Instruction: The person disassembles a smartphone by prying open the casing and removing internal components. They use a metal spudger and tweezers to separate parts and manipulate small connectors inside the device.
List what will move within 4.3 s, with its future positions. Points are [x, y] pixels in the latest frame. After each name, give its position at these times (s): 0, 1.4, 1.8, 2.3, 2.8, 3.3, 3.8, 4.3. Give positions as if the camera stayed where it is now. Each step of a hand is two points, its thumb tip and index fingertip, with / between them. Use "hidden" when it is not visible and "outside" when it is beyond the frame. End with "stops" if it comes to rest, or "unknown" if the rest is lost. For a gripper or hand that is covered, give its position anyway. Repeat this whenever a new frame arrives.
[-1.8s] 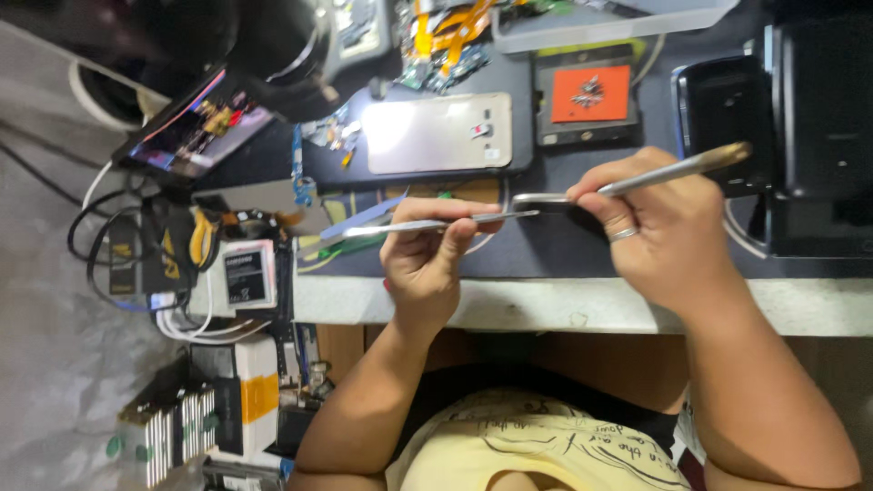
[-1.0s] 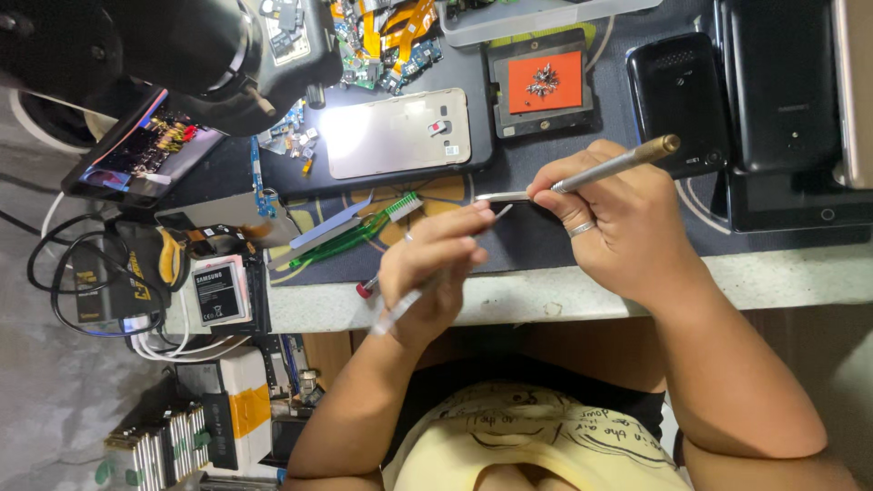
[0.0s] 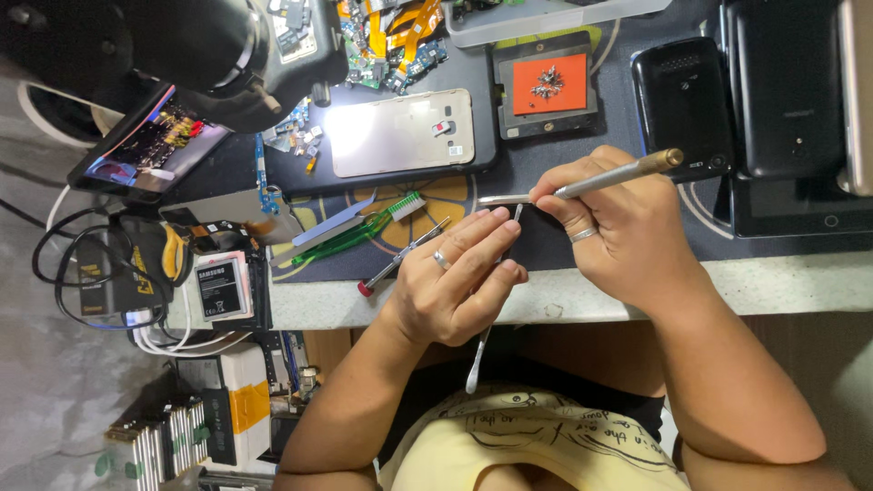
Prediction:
silver craft knife with brass end: [611, 177] [619, 234] [615, 212] [611, 206] [627, 205] [631, 181] [631, 168] [632, 183]
thin metal spudger: [491, 311] [475, 262] [472, 253] [480, 242] [504, 242] [428, 256] [455, 298] [511, 304]
left hand: [530, 269]/[508, 262] [516, 232]/[508, 221] [514, 228]/[502, 222] [516, 223]/[504, 216] [495, 226]/[511, 217] [475, 232]/[460, 221] [506, 255]/[486, 241] [514, 249]/[505, 242]
right hand: [539, 198]/[546, 192] [530, 219]/[535, 205] [536, 213]/[537, 204] [539, 211]/[537, 204] [536, 204]/[536, 200] [540, 197]/[541, 191] [540, 191]/[540, 188] [539, 199]/[537, 192]

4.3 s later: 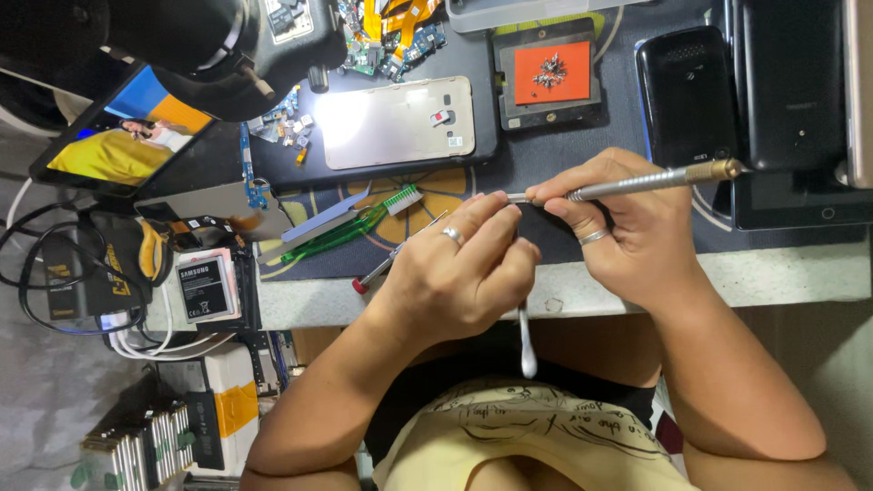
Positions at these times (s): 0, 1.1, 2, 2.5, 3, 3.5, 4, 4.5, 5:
silver craft knife with brass end: [644, 183] [629, 200] [630, 187] [637, 192] [637, 163] [635, 142] [645, 123] [651, 133] [652, 148]
thin metal spudger: [522, 308] [477, 254] [479, 304] [534, 248] [479, 201] [420, 213] [444, 261] [461, 256] [517, 200]
left hand: [523, 251]/[516, 244] [514, 227]/[503, 221] [505, 262]/[504, 246] [521, 228]/[514, 218] [509, 201]/[500, 191] [464, 204]/[452, 189] [491, 230]/[462, 224] [517, 215]/[497, 208] [532, 196]/[524, 193]
right hand: [547, 199]/[546, 192] [540, 205]/[539, 195] [537, 201]/[538, 195] [540, 196]/[539, 192] [541, 186]/[544, 180] [544, 178]/[545, 173] [555, 168]/[556, 162] [557, 171]/[558, 166] [556, 178]/[560, 171]

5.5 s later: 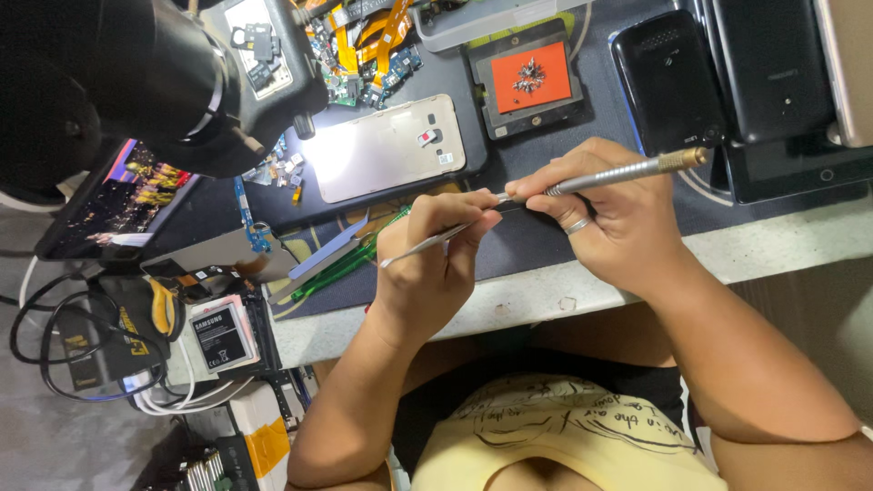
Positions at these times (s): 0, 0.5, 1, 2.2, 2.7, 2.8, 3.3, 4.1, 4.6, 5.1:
silver smartphone with back cover off: [502, 199] [493, 206] [493, 214] [494, 219] [497, 220] [499, 218] [498, 220] [496, 222] [495, 220] [506, 215]
silver craft knife with brass end: [617, 175] [615, 188] [616, 183] [609, 196] [607, 225] [609, 225] [605, 220] [617, 212] [623, 216] [638, 203]
thin metal spudger: [439, 237] [400, 266] [437, 314] [465, 318] [450, 288] [449, 289] [447, 278] [427, 257] [418, 252] [428, 245]
left hand: [490, 211]/[469, 208] [459, 234]/[431, 230] [487, 256]/[462, 258] [497, 257]/[482, 257] [494, 244]/[482, 245] [492, 245]/[482, 243] [490, 243]/[478, 246] [490, 229]/[473, 235] [485, 230]/[466, 230] [484, 223]/[468, 226]
right hand: [528, 196]/[526, 187] [520, 208]/[520, 196] [520, 209]/[518, 204] [517, 218]/[516, 209] [525, 229]/[525, 219] [526, 229]/[526, 218] [529, 227]/[526, 216] [526, 221]/[527, 213] [526, 220]/[529, 211] [534, 208]/[534, 199]

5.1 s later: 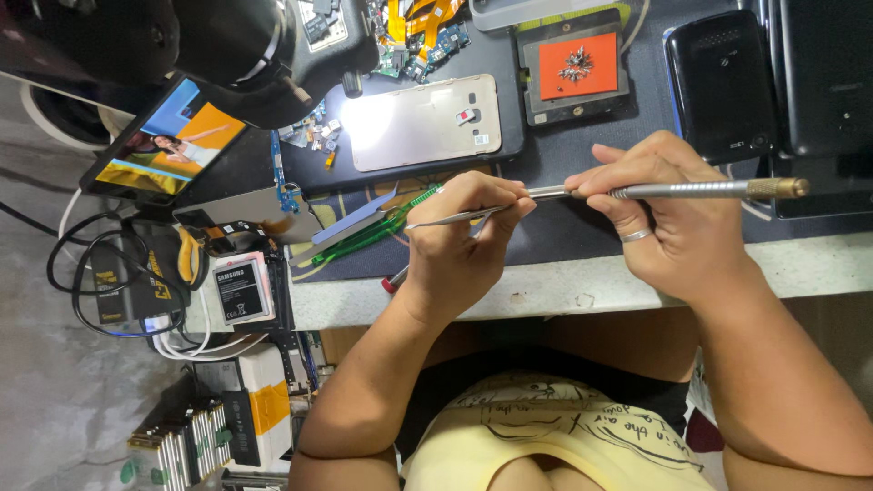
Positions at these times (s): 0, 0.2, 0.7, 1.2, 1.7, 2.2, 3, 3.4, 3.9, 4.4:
silver craft knife with brass end: [693, 190] [683, 189] [692, 177] [704, 141] [702, 146] [699, 175] [695, 179] [691, 176] [690, 181] [693, 198]
thin metal spudger: [467, 215] [472, 215] [478, 193] [462, 183] [467, 186] [472, 191] [449, 257] [480, 307] [511, 301] [487, 237]
left hand: [526, 199]/[510, 200] [532, 197]/[515, 198] [533, 191]/[522, 189] [533, 186]/[511, 187] [538, 192]/[510, 192] [536, 201]/[508, 201] [508, 234]/[491, 235] [542, 263]/[517, 260] [536, 245]/[541, 237] [535, 220]/[523, 224]
right hand: [580, 188]/[582, 178] [579, 191]/[581, 181] [589, 180]/[588, 173] [600, 176]/[590, 169] [597, 179]/[591, 175] [594, 196]/[589, 189] [587, 204]/[585, 198] stops

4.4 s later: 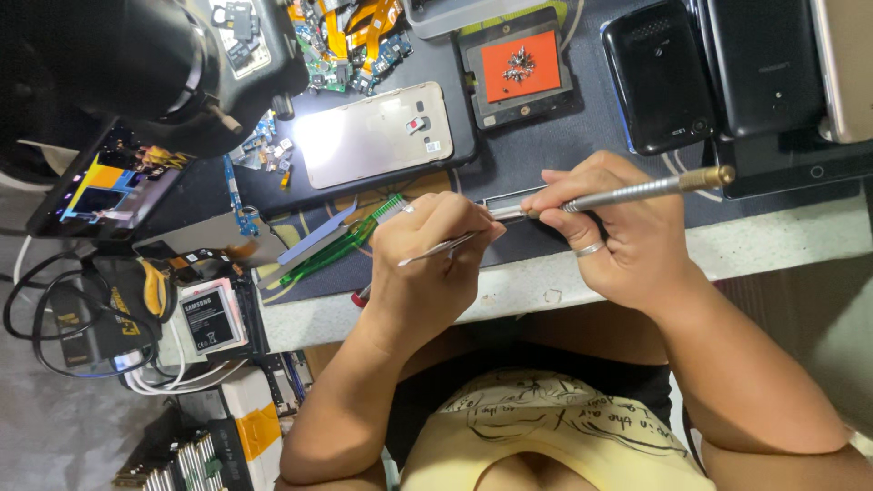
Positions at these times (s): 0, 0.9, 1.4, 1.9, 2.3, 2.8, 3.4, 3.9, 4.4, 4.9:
silver smartphone with back cover off: [513, 203] [505, 200] [488, 207] [482, 209] [491, 204] [490, 201] [499, 195] [498, 197] stops
silver craft knife with brass end: [638, 191] [598, 215] [601, 185] [602, 181] [623, 188] [622, 196] [622, 199] [620, 204] [614, 214] [607, 198]
thin metal spudger: [445, 245] [429, 251] [403, 258] [416, 300] [408, 293] [427, 277] [410, 294] [405, 277] [419, 261] [421, 269]
left hand: [490, 224]/[478, 230] [499, 227]/[475, 227] [457, 225]/[454, 222] [469, 249]/[457, 239] [465, 253]/[451, 240] [476, 236]/[463, 225] [471, 249]/[458, 237] [469, 235]/[458, 224] [473, 228]/[464, 223] [479, 234]/[467, 227]
right hand: [537, 207]/[537, 198] [518, 218]/[521, 204] [510, 212]/[507, 204] [508, 210]/[506, 204] [522, 209]/[519, 201] [521, 211]/[521, 200] stops

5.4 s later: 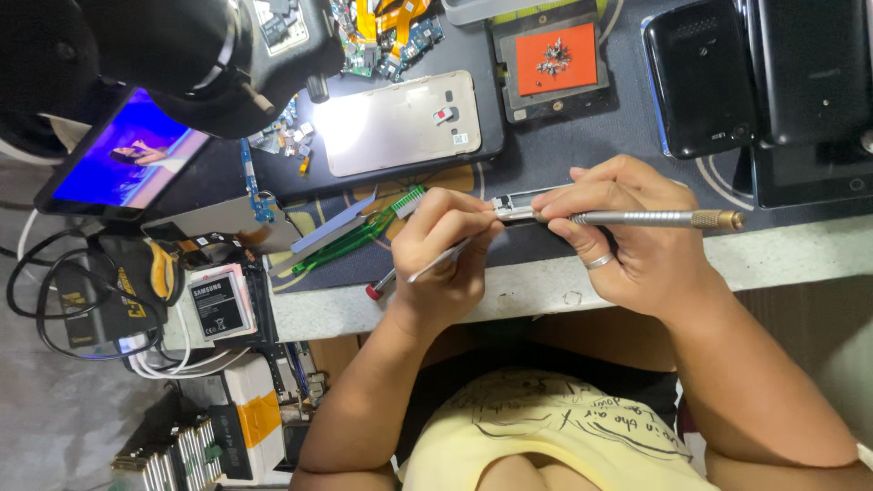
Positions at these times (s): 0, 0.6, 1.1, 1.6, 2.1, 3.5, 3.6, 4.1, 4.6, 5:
silver craft knife with brass end: [647, 218] [651, 156] [654, 155] [648, 177] [648, 191] [635, 238] [634, 243] [634, 245] [640, 235] [639, 228]
thin metal spudger: [447, 254] [439, 226] [447, 219] [450, 224] [443, 236] [441, 275] [445, 271] [447, 253] [462, 285] [454, 299]
left hand: [501, 222]/[490, 218] [467, 215]/[457, 209] [477, 212]/[473, 209] [483, 215]/[476, 209] [478, 222]/[465, 216] [480, 247]/[465, 245] [486, 243]/[469, 238] [482, 232]/[469, 227] [495, 260]/[485, 254] [495, 259]/[480, 258]
right hand: [547, 221]/[551, 210] [551, 191]/[553, 179] [555, 191]/[554, 182] [549, 203]/[554, 191] [549, 206]/[554, 197] [547, 226]/[555, 210] [544, 228]/[554, 210] [546, 228]/[556, 215] [552, 222]/[559, 208] [551, 224]/[550, 206]

